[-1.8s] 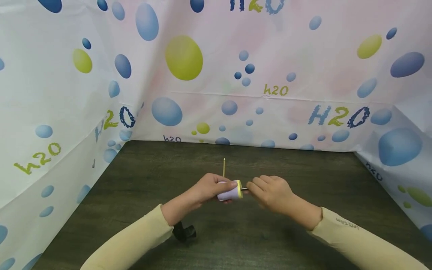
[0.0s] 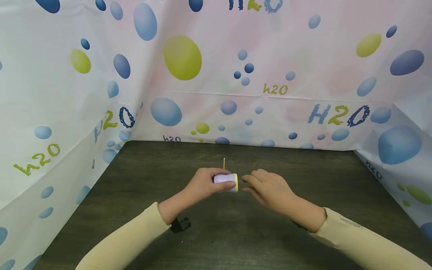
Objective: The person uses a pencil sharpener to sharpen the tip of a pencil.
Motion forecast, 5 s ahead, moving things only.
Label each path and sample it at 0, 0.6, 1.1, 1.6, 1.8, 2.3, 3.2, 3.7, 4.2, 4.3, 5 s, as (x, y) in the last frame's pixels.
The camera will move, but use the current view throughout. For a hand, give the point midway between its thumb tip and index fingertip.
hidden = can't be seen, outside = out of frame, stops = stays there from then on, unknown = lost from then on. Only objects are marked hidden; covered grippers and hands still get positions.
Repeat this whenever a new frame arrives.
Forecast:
lavender pencil sharpener with yellow lid: (225, 181) (232, 196) (227, 189) (232, 194) (230, 194) (230, 192) (227, 191) (232, 191) (229, 190) (229, 194) (235, 198)
black pencil: (243, 182) (247, 197) (246, 187) (246, 196) (245, 196) (248, 190) (245, 188) (248, 192) (248, 188) (248, 192) (249, 198)
left hand: (232, 183) (237, 198) (233, 185) (238, 196) (236, 197) (236, 188) (233, 189) (240, 195) (236, 187) (235, 192) (239, 199)
right hand: (241, 185) (245, 203) (243, 188) (243, 202) (242, 202) (247, 189) (244, 190) (246, 201) (248, 188) (249, 191) (249, 203)

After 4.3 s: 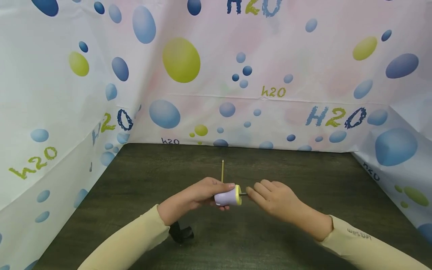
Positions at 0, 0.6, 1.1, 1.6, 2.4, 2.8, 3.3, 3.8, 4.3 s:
right hand: (248, 193) (248, 205) (244, 191) (245, 206) (244, 195) (244, 203) (245, 195) (242, 196) (244, 202)

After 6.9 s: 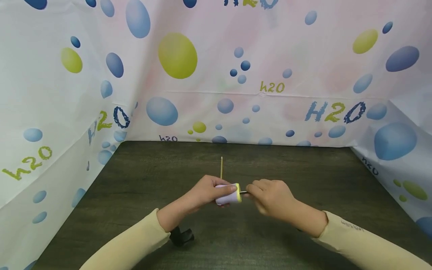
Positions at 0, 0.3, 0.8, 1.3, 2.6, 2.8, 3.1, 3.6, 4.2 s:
lavender pencil sharpener with yellow lid: (227, 195) (234, 198) (226, 192) (229, 198) (223, 187) (223, 191) (224, 189) (220, 188) (227, 199)
black pencil: (246, 192) (249, 200) (244, 189) (245, 200) (243, 189) (242, 189) (243, 191) (241, 190) (243, 202)
left hand: (236, 191) (238, 200) (232, 187) (234, 198) (230, 188) (229, 185) (232, 192) (228, 189) (232, 199)
right hand: (246, 193) (248, 205) (244, 190) (243, 203) (238, 194) (241, 189) (239, 196) (237, 192) (242, 205)

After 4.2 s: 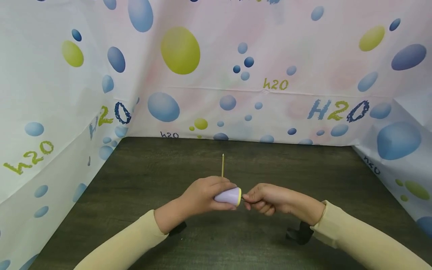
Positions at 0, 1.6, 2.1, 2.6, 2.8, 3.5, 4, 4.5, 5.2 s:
lavender pencil sharpener with yellow lid: (229, 197) (230, 193) (227, 193) (231, 197) (226, 188) (230, 196) (227, 189) (227, 190) (217, 182)
black pencil: (246, 200) (246, 196) (245, 190) (248, 200) (246, 187) (247, 200) (247, 190) (247, 192) (255, 186)
left hand: (234, 197) (236, 197) (233, 187) (237, 197) (233, 187) (234, 199) (232, 193) (231, 193) (222, 184)
right hand: (244, 203) (244, 203) (243, 191) (245, 203) (241, 191) (243, 205) (245, 191) (247, 193) (257, 188)

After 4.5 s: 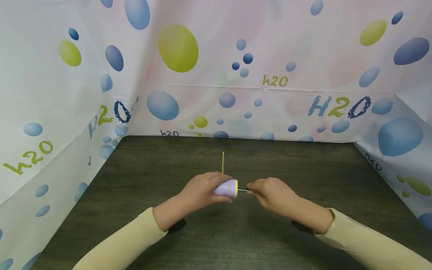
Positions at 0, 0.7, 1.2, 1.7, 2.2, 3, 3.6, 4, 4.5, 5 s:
lavender pencil sharpener with yellow lid: (226, 188) (216, 180) (212, 178) (206, 177) stops
black pencil: (246, 191) (254, 184) (257, 182) (260, 180) (262, 178) (253, 166) (249, 161) (247, 164) (246, 166) (245, 170)
left hand: (230, 191) (221, 183) (217, 180) (211, 180) stops
right hand: (246, 191) (256, 186) (260, 185) (261, 186) (259, 180) (251, 168) (249, 162) (247, 164) (246, 167) (244, 170)

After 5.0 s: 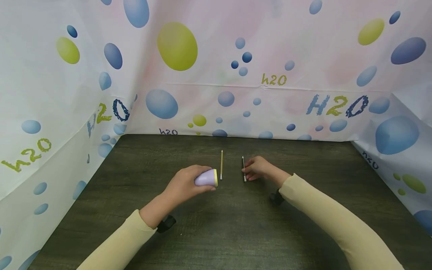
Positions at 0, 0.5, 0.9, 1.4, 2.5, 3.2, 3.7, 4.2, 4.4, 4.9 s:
lavender pencil sharpener with yellow lid: (207, 178) (206, 178) (205, 179) (204, 178) (202, 178) (202, 177) (201, 178) (199, 177) stops
left hand: (212, 180) (211, 181) (210, 181) (209, 180) (207, 180) (207, 180) (207, 180) (204, 179) stops
right hand: (243, 169) (242, 169) (242, 167) (232, 170) (222, 168) (219, 170) (220, 169) stops

